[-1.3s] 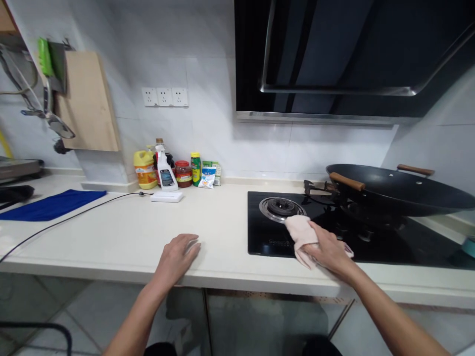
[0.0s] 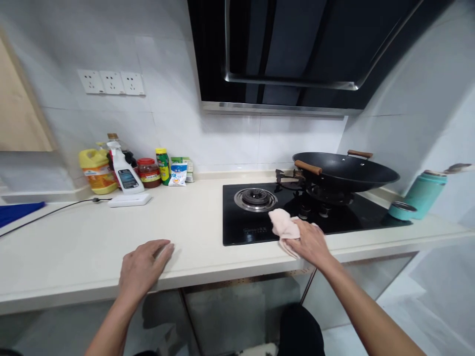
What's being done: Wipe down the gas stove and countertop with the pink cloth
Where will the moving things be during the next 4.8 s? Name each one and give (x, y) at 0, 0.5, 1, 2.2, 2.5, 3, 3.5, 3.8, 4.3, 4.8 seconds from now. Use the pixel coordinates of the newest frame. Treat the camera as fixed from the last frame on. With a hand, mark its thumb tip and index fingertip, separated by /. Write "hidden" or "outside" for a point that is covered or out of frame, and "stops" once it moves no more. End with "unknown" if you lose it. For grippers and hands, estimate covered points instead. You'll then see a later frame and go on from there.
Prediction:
pink cloth: (287, 230) (258, 225) (284, 195) (334, 230) (348, 229) (231, 254) (201, 277) (208, 275) (197, 279) (183, 283)
left hand: (171, 246)/(170, 246) (171, 247)/(170, 247) (171, 246)/(170, 247) (172, 245)/(169, 246) (170, 246)/(169, 245) (172, 245)/(171, 245) (167, 248)/(170, 248) (186, 293)/(194, 276) (183, 306)/(181, 279) (193, 310)/(179, 267)
right hand: (285, 237)/(288, 224) (262, 227)/(265, 213) (273, 194)/(281, 191) (329, 233)/(335, 219) (342, 231)/(354, 223) (227, 270)/(234, 241) (206, 297)/(196, 296) (201, 300)/(195, 300) (189, 296)/(182, 295) (193, 307)/(177, 265)

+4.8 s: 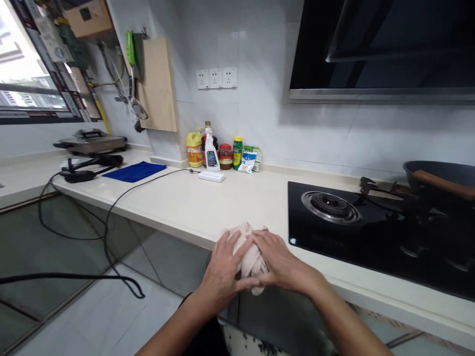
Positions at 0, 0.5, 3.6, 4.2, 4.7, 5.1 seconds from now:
pink cloth: (249, 255) (281, 259) (272, 253) (256, 218) (253, 188) (244, 185)
left hand: (255, 282)/(249, 241) (282, 279)/(281, 250) (261, 263)/(265, 245) (229, 196)/(231, 189) (205, 181)/(214, 174) (205, 184)/(213, 178)
right hand: (255, 279)/(246, 238) (325, 253)/(325, 242) (280, 292)/(273, 281) (264, 218)/(260, 210) (243, 188)/(247, 184) (237, 190)/(238, 184)

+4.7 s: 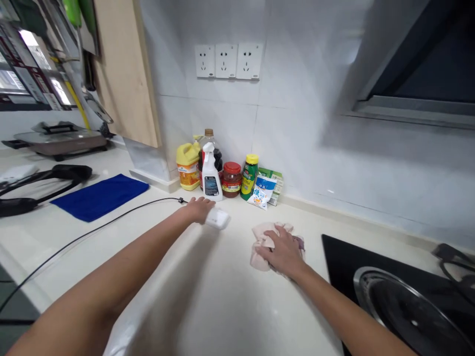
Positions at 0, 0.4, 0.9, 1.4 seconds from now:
pink cloth: (273, 246) (260, 240) (258, 240) (245, 235)
white power bank with black cable: (215, 217) (211, 216) (190, 223) (63, 221)
left hand: (201, 224)/(215, 209) (201, 231)/(214, 215) (181, 241)/(193, 225) (46, 261)/(73, 234)
right hand: (258, 248)/(263, 235) (248, 246)/(250, 233) (249, 245)/(255, 236) (232, 234)/(238, 225)

